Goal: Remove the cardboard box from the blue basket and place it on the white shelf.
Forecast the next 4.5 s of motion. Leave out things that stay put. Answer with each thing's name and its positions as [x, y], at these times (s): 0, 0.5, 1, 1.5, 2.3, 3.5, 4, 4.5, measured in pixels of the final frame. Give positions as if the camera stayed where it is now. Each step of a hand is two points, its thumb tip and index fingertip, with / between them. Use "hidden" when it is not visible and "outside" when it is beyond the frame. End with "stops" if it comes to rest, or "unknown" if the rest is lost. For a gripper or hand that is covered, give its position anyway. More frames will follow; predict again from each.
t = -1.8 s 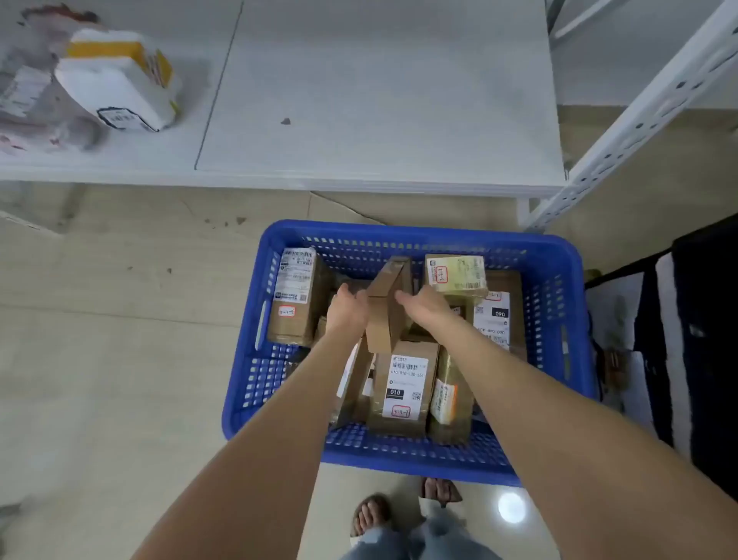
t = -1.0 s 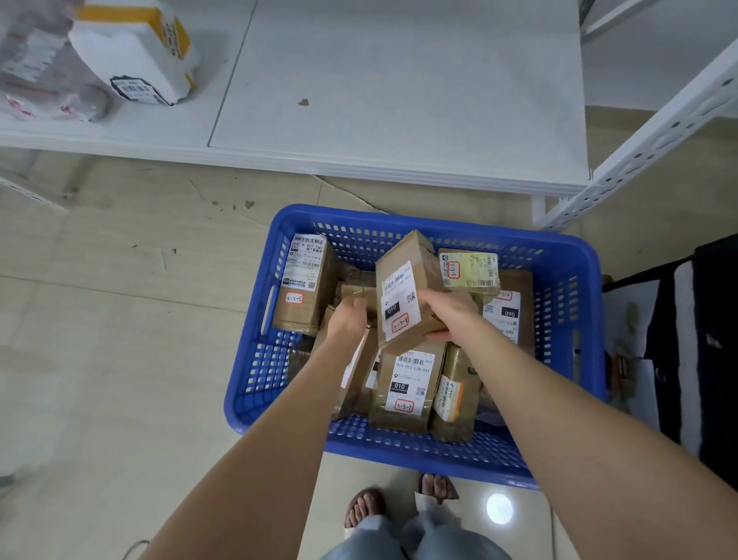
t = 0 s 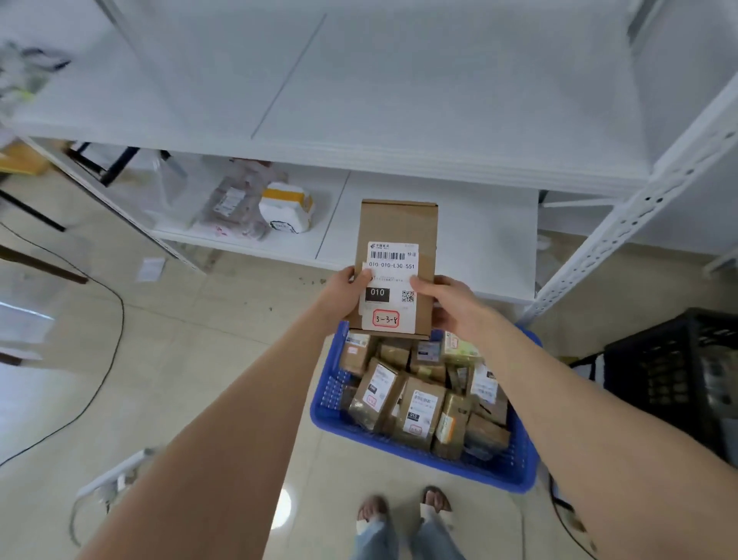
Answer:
tall cardboard box with 010 label: [395, 268] [318, 200] [151, 158] [130, 101] [45, 22] [5, 15] [181, 40] [288, 47]
left hand: [369, 271]/[372, 276] [282, 201]/[294, 207] [109, 157]/[133, 163] [92, 104]/[116, 108] [14, 28]/[39, 29] outside/[7, 21] [149, 47]/[169, 43] [256, 61]/[268, 49]
right hand: [406, 284]/[412, 283] [327, 218]/[343, 218] [157, 184]/[186, 183] [134, 123]/[163, 125] [47, 39]/[76, 38] outside/[35, 32] [179, 66]/[207, 54] [290, 75]/[310, 61]

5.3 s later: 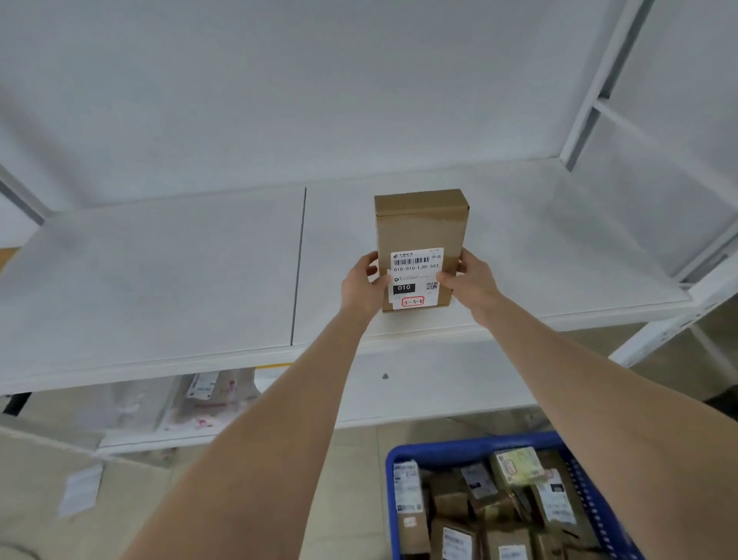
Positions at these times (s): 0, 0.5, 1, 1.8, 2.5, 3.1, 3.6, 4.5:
tall cardboard box with 010 label: [419, 252] [424, 248] [426, 255] [427, 264] [419, 249] [416, 238] [416, 238] [416, 245]
left hand: [384, 276]/[378, 254] [391, 279]/[391, 263] [393, 290]/[390, 278] [391, 300]/[397, 295] [386, 285]/[393, 282] [380, 278]/[388, 269] [381, 277]/[382, 268] [414, 371]/[410, 347]
right hand: [439, 280]/[440, 256] [448, 281]/[439, 260] [446, 291]/[450, 281] [456, 298]/[451, 299] [448, 285]/[443, 287] [444, 275]/[440, 279] [444, 284]/[443, 276] [484, 362]/[485, 326]

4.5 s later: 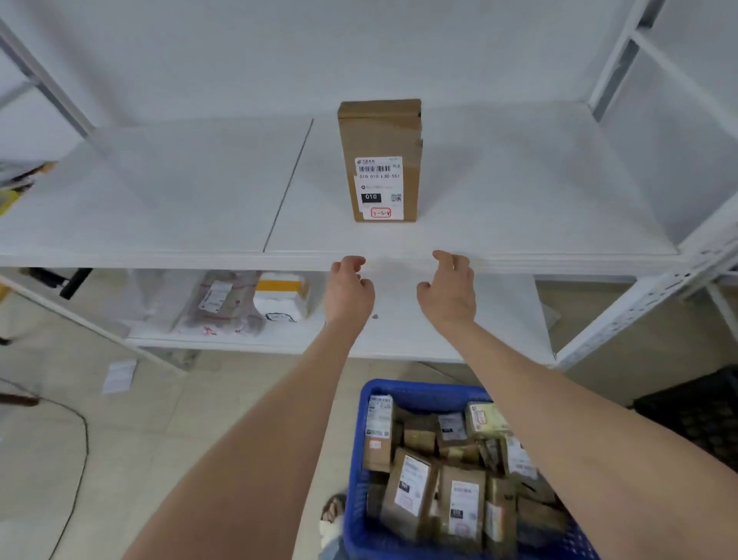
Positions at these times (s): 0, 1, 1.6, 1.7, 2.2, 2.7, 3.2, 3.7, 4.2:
tall cardboard box with 060 label: [409, 492] [417, 490] [410, 495] [411, 488] [409, 438] [417, 366] [408, 339] [396, 322] [334, 297]
left hand: [357, 278]/[360, 258] [407, 463]/[407, 449] [393, 459]/[394, 450] [392, 456]/[391, 448] [391, 410]/[391, 421] [384, 359]/[392, 373] [371, 345]/[371, 339] [360, 337]/[357, 328] [273, 306]/[288, 303]
right hand: [428, 281]/[437, 250] [433, 464]/[442, 453] [414, 466]/[420, 458] [414, 461]/[419, 448] [432, 401]/[431, 388] [444, 377]/[443, 365] [455, 354]/[447, 333] [454, 329]/[439, 315] [366, 297]/[366, 282]

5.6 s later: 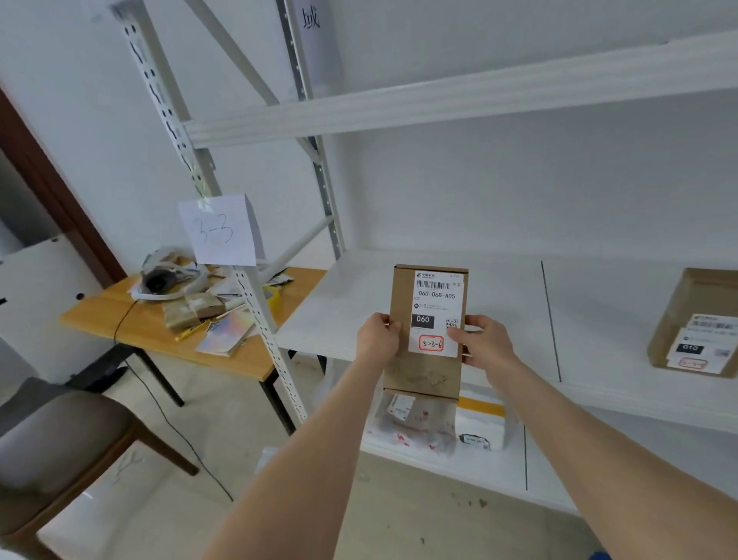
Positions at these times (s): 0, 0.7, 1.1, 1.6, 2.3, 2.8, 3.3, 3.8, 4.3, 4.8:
tall cardboard box with 060 label: [426, 331] [476, 319] [542, 316] [568, 313] [528, 317] [536, 314] [539, 319] [537, 313] [533, 304] [533, 303]
left hand: [393, 321]/[389, 319] [440, 309]/[438, 305] [510, 310]/[506, 299] [541, 312]/[537, 298] [504, 324]/[501, 314] [510, 323]/[507, 315] [517, 333]/[518, 330] [515, 328]/[516, 325] [511, 318]/[512, 314] [510, 317]/[510, 312]
right hand: [448, 333]/[460, 322] [501, 324]/[505, 313] [571, 329]/[574, 310] [595, 330]/[605, 313] [553, 332]/[562, 317] [560, 334]/[559, 321] [566, 344]/[570, 340] [567, 339]/[568, 339] [562, 330]/[563, 328] [563, 329]/[563, 326]

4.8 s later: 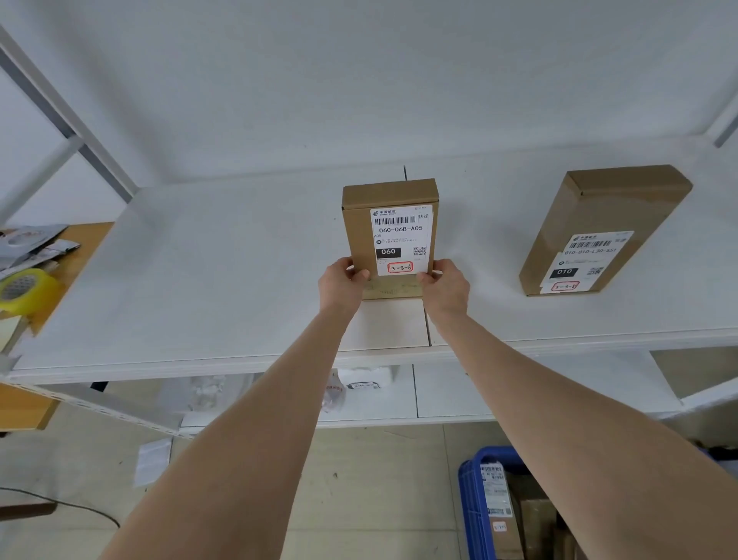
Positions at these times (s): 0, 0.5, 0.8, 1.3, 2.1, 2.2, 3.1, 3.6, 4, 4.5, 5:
small cardboard box with yellow label: hidden hidden hidden [639, 485] [639, 485] [639, 485] [639, 485] [626, 484] [696, 510] outside outside
left hand: [359, 272]/[361, 261] [354, 282]/[358, 272] [352, 299]/[342, 282] [464, 379]/[461, 355] outside outside/[730, 500] [637, 512]/[613, 495] [607, 481]/[587, 471] [659, 499]/[643, 504] outside outside
right hand: [427, 273]/[428, 266] [435, 291]/[431, 266] [429, 297]/[443, 269] [548, 409]/[573, 364] outside outside [661, 511]/[663, 497] [629, 488]/[632, 489] [697, 500]/[692, 491] outside outside

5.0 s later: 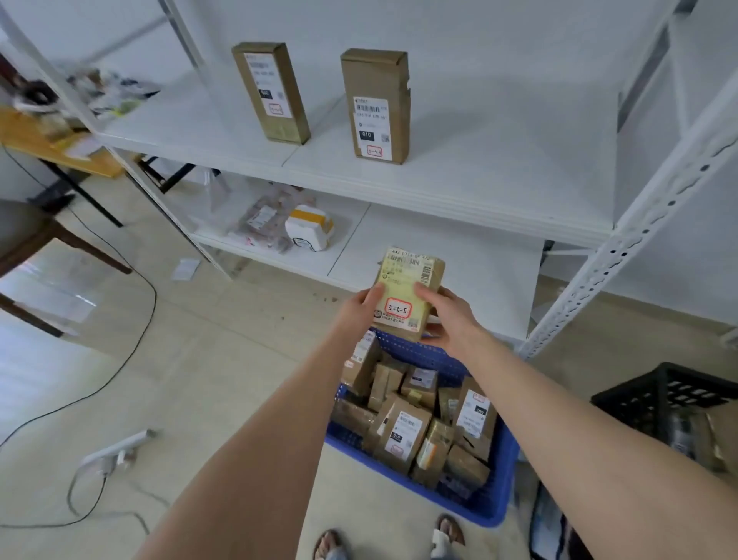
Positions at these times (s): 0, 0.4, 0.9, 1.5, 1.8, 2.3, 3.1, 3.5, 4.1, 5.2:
small cardboard box with yellow label: [407, 292] [346, 282] [256, 264] [218, 200] [208, 161] [178, 120] [160, 93] [158, 99] [195, 101] [208, 115]
left hand: [380, 284]/[385, 295] [318, 275]/[326, 276] [227, 255]/[240, 249] [192, 193]/[202, 192] [187, 155]/[195, 157] [152, 111]/[162, 108] [141, 85]/[153, 83] [137, 91]/[153, 93] [177, 105]/[191, 92] [193, 127]/[210, 117]
right hand: [411, 288]/[417, 287] [350, 275]/[359, 275] [259, 253]/[268, 255] [224, 190]/[229, 194] [214, 153]/[218, 155] [187, 111]/[191, 115] [162, 84]/[170, 84] [163, 90]/[170, 88] [202, 108]/[208, 102] [217, 135]/[231, 116]

